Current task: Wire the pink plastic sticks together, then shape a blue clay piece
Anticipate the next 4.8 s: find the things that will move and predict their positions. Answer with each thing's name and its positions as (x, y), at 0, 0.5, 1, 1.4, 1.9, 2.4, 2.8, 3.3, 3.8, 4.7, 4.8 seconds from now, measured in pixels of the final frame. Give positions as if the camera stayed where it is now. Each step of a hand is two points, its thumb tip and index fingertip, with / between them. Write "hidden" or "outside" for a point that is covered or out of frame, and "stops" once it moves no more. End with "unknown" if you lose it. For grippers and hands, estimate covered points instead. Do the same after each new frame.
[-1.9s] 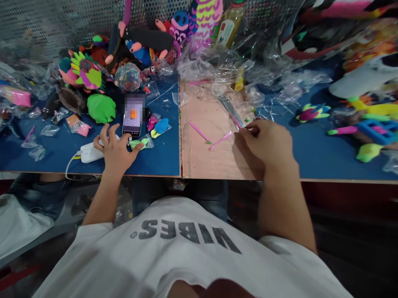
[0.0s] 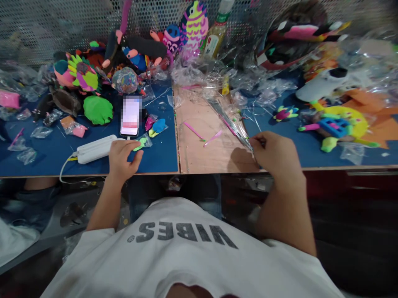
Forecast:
thin silver wire: hidden hidden hidden hidden hidden hidden hidden (195, 138) (174, 109) (177, 109) (181, 109)
right hand: (252, 142)/(250, 142) (247, 133)/(244, 132) (241, 134)/(238, 133) (243, 132)/(242, 133) unknown

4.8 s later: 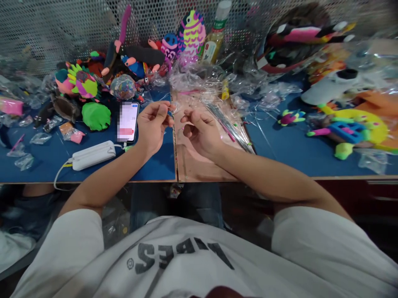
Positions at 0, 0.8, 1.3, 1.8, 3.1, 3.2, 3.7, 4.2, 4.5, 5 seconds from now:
thin silver wire: (177, 114) (194, 114) (191, 123) (195, 116) (204, 126) (204, 127) (203, 132) (198, 133) (196, 131) (187, 127)
left hand: (166, 101)/(168, 105) (193, 105)/(185, 116) (192, 116)/(185, 126) (185, 107)/(181, 120) (179, 105)/(180, 113) (178, 105)/(179, 113) (187, 112)/(184, 121) (192, 115)/(186, 125) (190, 114)/(187, 126) (192, 116)/(182, 128)
right hand: (192, 112)/(183, 116) (196, 116)/(189, 114) (196, 118)/(192, 124) (192, 118)/(194, 119) (190, 124)/(192, 122) (191, 124)/(193, 124) (188, 127)/(189, 126) (188, 130)/(190, 129) (187, 130)/(190, 131) (185, 132)/(187, 132)

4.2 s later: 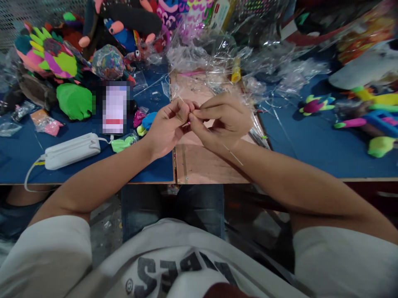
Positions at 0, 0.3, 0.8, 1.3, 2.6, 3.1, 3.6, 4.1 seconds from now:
thin silver wire: (202, 124) (198, 121) (186, 115) (188, 107) (185, 111) (185, 111) (170, 94) (173, 100)
left hand: (194, 98)/(185, 114) (191, 97)/(186, 114) (193, 101)/(180, 117) (191, 95)/(183, 111) (177, 87)/(176, 104) (176, 79)/(173, 104) (183, 86)/(176, 90) (140, 60)/(168, 91)
right hand: (188, 119)/(192, 118) (187, 120)/(190, 120) (184, 122)/(186, 122) (186, 111)/(189, 114) (185, 120)/(186, 117) (190, 118)/(192, 119) (215, 87)/(210, 95) (213, 82)/(200, 100)

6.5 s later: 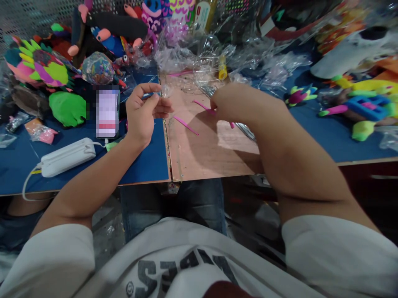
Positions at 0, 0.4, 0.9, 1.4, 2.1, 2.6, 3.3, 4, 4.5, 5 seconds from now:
flat pink plastic stick: (203, 106) (194, 103) (168, 96) (173, 93) (161, 90) (168, 84) (173, 79) (175, 77) (174, 68) (176, 72)
thin silver wire: hidden (206, 108) (205, 98) (207, 101) (191, 93) (197, 81) (202, 72) (204, 69) (203, 62) (203, 58)
left hand: (162, 87)/(159, 89) (169, 95)/(167, 96) (164, 90)/(164, 94) (167, 84)/(166, 95) (150, 77)/(152, 93) (153, 78)/(155, 92) (157, 77)/(154, 91) (159, 78)/(155, 92) (157, 78)/(153, 90) (157, 76)/(159, 90)
right hand: (217, 113)/(216, 114) (201, 109)/(210, 108) (189, 106)/(187, 106) (189, 112)/(185, 109) (181, 100)/(181, 107) (191, 85)/(191, 98) (197, 74)/(198, 83) (201, 73)/(204, 80) (200, 73)/(202, 82) (198, 71)/(204, 82)

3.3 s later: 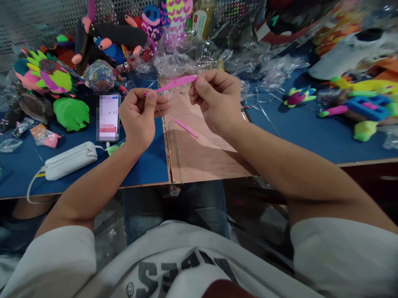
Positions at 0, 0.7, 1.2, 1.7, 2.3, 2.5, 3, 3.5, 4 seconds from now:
flat pink plastic stick: (171, 85) (172, 83) (171, 75) (173, 78) (175, 82) (174, 81) (175, 83) (188, 132) (189, 139)
thin silver wire: (199, 77) (200, 74) (200, 68) (199, 64) (201, 66) (200, 67) (201, 71) (209, 81) (186, 107)
left hand: (156, 83)/(153, 96) (157, 84)/(154, 96) (156, 84)/(153, 95) (156, 82)/(158, 95) (160, 84)/(160, 96) (158, 85)/(158, 96) (159, 88)/(159, 98) (182, 125)/(176, 128) (183, 124)/(184, 112)
right hand: (193, 80)/(196, 88) (198, 78)/(201, 84) (196, 79)/(199, 86) (194, 77)/(202, 87) (194, 76)/(202, 88) (194, 78)/(204, 92) (197, 80)/(204, 88) (208, 83)/(216, 88) (182, 112)/(190, 114)

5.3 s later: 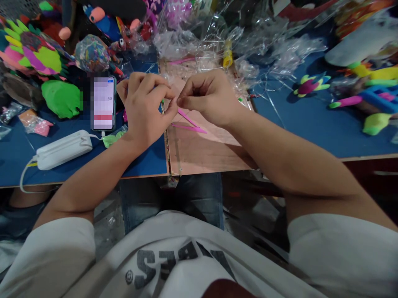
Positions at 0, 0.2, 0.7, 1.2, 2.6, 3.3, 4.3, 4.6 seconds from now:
thin silver wire: (177, 99) (177, 101) (176, 87) (175, 77) (171, 97) (177, 92) (176, 96) (174, 95)
left hand: (177, 102)/(168, 103) (174, 101)/(166, 105) (177, 93)/(164, 84) (165, 73)/(157, 84) (169, 80)/(162, 93) (161, 92)/(168, 92) (171, 93)/(171, 97) (170, 94)/(169, 98)
right hand: (168, 107)/(187, 105) (170, 110)/(186, 106) (175, 94)/(190, 99) (182, 72)/(198, 82) (169, 94)/(175, 105) (174, 89)/(186, 104) (173, 93)/(187, 104) (177, 86)/(182, 97)

